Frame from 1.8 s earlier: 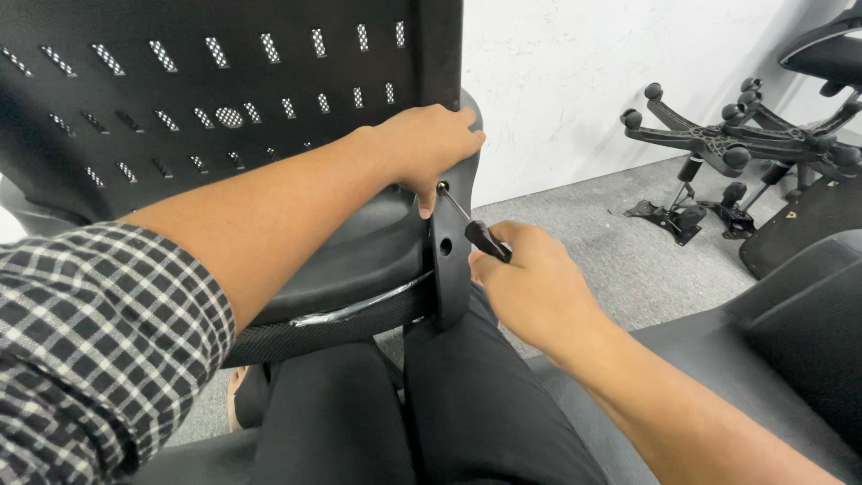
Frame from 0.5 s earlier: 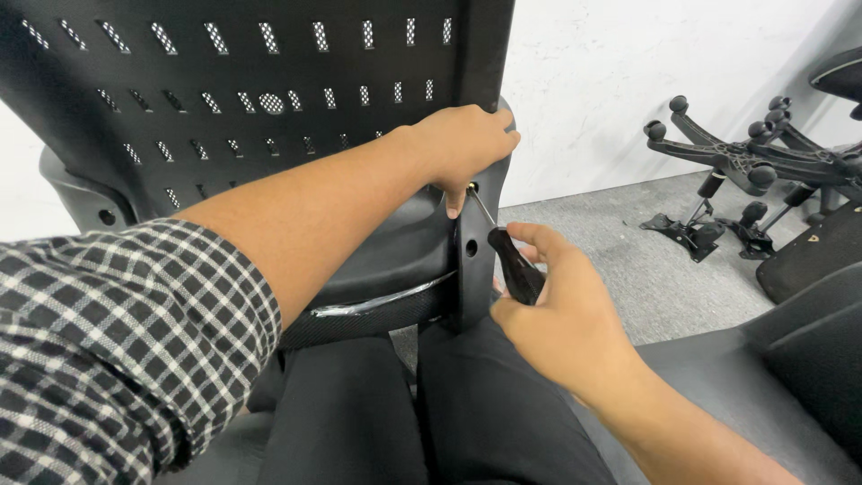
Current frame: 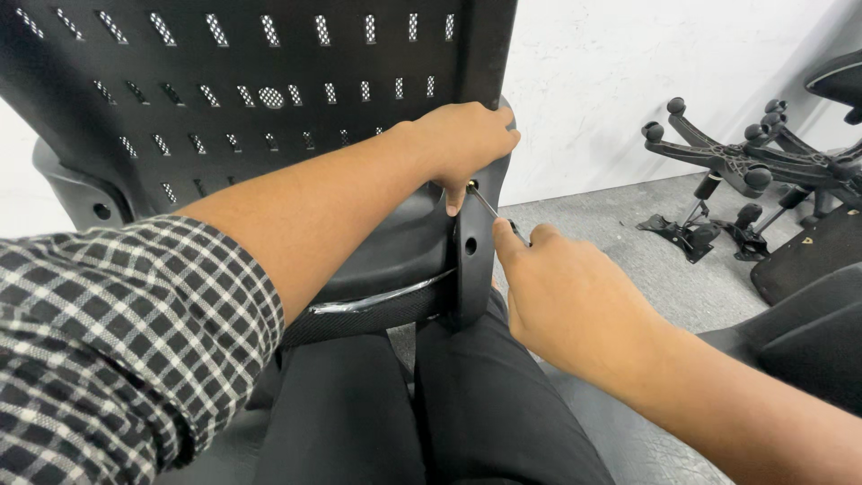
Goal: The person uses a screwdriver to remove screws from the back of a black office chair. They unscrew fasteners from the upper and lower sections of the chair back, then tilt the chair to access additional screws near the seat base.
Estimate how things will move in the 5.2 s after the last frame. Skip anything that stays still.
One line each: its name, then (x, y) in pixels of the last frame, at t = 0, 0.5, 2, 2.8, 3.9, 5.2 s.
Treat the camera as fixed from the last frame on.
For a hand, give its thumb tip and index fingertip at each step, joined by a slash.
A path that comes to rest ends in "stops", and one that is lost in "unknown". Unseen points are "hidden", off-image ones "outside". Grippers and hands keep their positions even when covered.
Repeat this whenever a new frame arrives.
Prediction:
black-handled screwdriver: (512, 229) (509, 241) (521, 236) (503, 231) (489, 251) (504, 227)
right hand: (526, 287)/(506, 219) (513, 268)/(516, 233) (542, 284)/(531, 232) (514, 281)/(510, 223) (547, 261)/(461, 266) (511, 247)/(507, 217)

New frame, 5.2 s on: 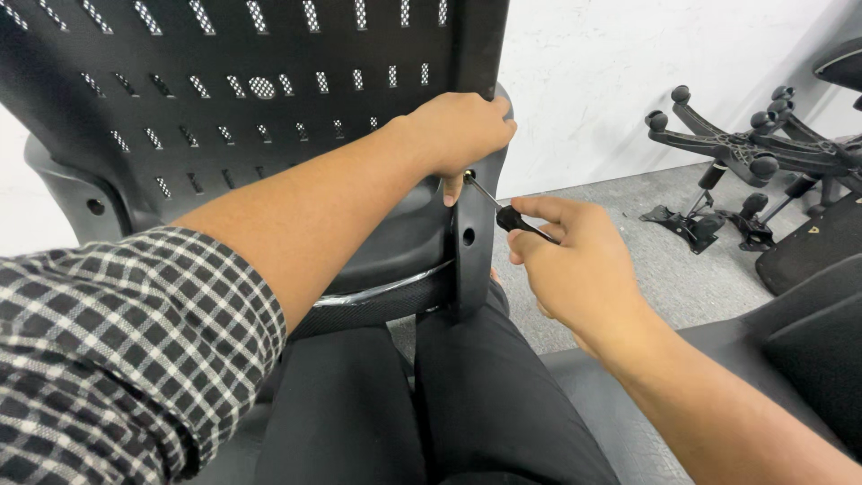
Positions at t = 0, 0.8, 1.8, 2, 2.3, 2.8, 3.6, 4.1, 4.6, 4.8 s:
black-handled screwdriver: (509, 218) (509, 277) (507, 318) (504, 321) (503, 315) (493, 310) (465, 295) (459, 300) (456, 298) (468, 292)
black office chair: (283, 139) (283, 162) (281, 194) (281, 194) (284, 191) (303, 191) (312, 179) (322, 170) (336, 165) (329, 168)
left hand: (436, 194)/(486, 136) (447, 216)/(504, 164) (136, 280)/(100, 253) (109, 260)/(61, 250) (130, 249)/(91, 250) (174, 254)/(134, 269) (241, 259)/(180, 274) (290, 257)/(229, 266) (342, 254)/(257, 267) (335, 261)/(262, 274)
right hand: (516, 238)/(512, 208) (517, 302)/(499, 298) (507, 350)/(500, 334) (506, 351)/(496, 337) (503, 345)/(494, 330) (494, 339)/(491, 326) (469, 323)/(474, 311) (464, 330)/(467, 316) (463, 326)/(468, 306) (473, 320)/(477, 304)

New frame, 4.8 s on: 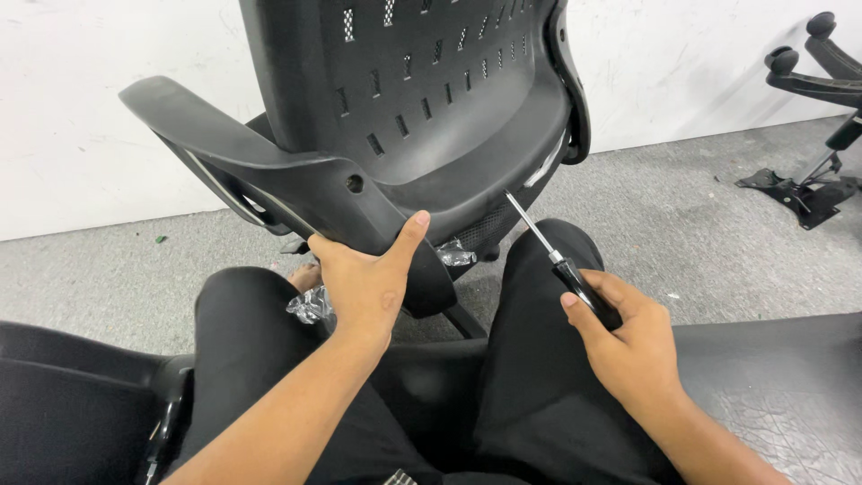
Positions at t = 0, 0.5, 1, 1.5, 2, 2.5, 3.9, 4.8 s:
black-handled screwdriver: (562, 267) (547, 271) (518, 280) (505, 287) (510, 290) (497, 291) (498, 280) (491, 284)
black office chair: (415, 119) (422, 127) (425, 133) (421, 133) (421, 132) (416, 133) (434, 130) (443, 129)
left hand: (424, 222)/(342, 230) (427, 237)/(367, 235) (416, 266)/(384, 233) (409, 264)/(388, 238) (407, 262)/(388, 236) (403, 255)/(384, 234) (403, 251)/(384, 238) (397, 258)/(380, 238)
right hand: (566, 298)/(570, 281) (553, 304)/(562, 278) (534, 318)/(535, 283) (537, 319)/(534, 290) (545, 315)/(542, 289) (536, 321)/(536, 296) (528, 305)/(535, 266) (536, 304)/(515, 288)

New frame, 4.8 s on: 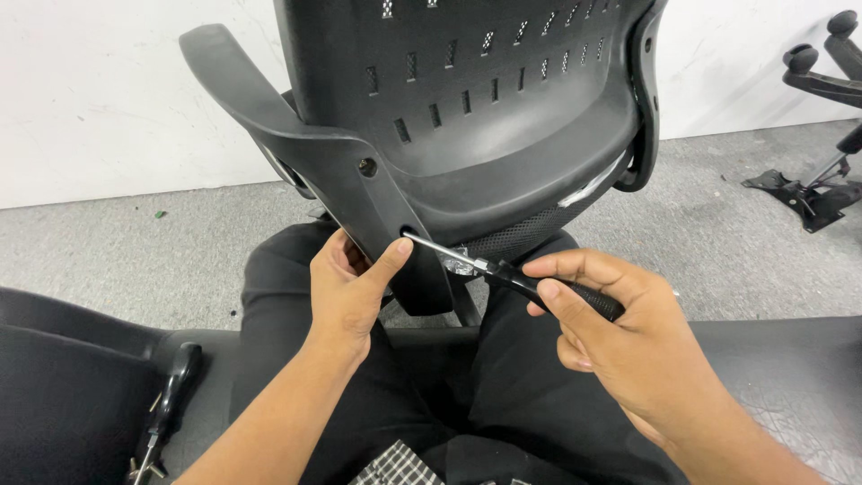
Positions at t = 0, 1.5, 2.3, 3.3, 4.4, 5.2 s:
black-handled screwdriver: (504, 273) (519, 281) (517, 274) (505, 284) (499, 293) (493, 283)
right hand: (550, 296)/(528, 278) (555, 304)/(548, 282) (556, 299)/(551, 277) (534, 314)/(529, 293) (519, 329)/(516, 309) (525, 317)/(526, 282)

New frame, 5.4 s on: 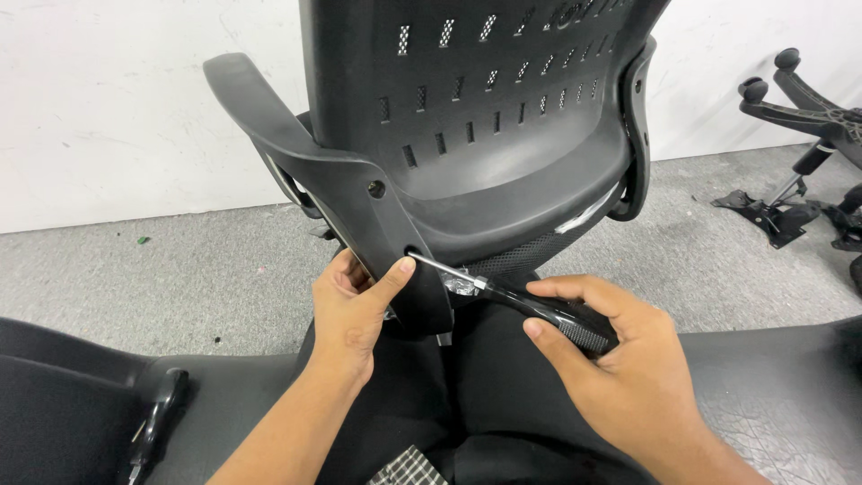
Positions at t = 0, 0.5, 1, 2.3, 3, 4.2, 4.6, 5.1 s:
black-handled screwdriver: (501, 292) (503, 288) (496, 281) (483, 283) (476, 301) (456, 317) (459, 316) (462, 321)
black office chair: (465, 140) (466, 140) (466, 143) (472, 89) stops
left hand: (410, 263)/(395, 247) (408, 261)/(392, 245) (410, 267)/(375, 250) (450, 295)/(457, 314) (465, 270)/(482, 301) (438, 290)/(456, 281) (445, 288)/(449, 312) (454, 298)/(457, 303)
right hand: (533, 328)/(536, 295) (547, 307)/(549, 293) (535, 322)/(529, 295) (522, 322)/(527, 287) (503, 328)/(498, 309) (492, 328)/(464, 344) (474, 350)/(463, 330) (466, 360)/(452, 328)

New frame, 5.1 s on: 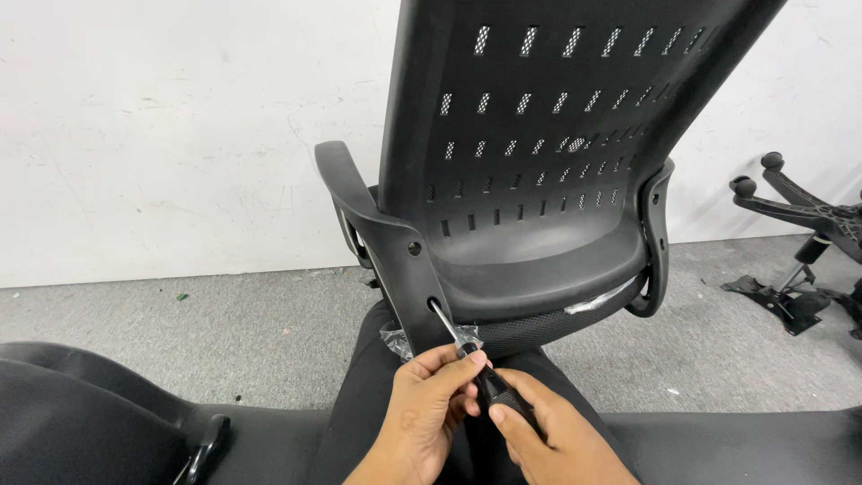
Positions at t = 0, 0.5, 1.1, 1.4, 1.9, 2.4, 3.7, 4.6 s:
black-handled screwdriver: (486, 376) (481, 360) (474, 346) (486, 344) (503, 351) (501, 351) (481, 349) (486, 356)
black office chair: (512, 197) (512, 197) (511, 208) (516, 209) (505, 217) stops
left hand: (480, 354)/(482, 359) (476, 332)/(467, 357) (417, 280)/(375, 270) (435, 281)/(410, 271) (440, 286)/(409, 281) (433, 297)/(417, 285) (461, 330)/(484, 343) (420, 288)/(405, 282)
right hand: (489, 412)/(476, 383) (487, 416)/(490, 359) (472, 383)/(485, 348) (487, 377)/(498, 352) (510, 383)/(513, 347) (517, 391)/(511, 360) (522, 345)/(495, 383) (509, 395)/(515, 383)

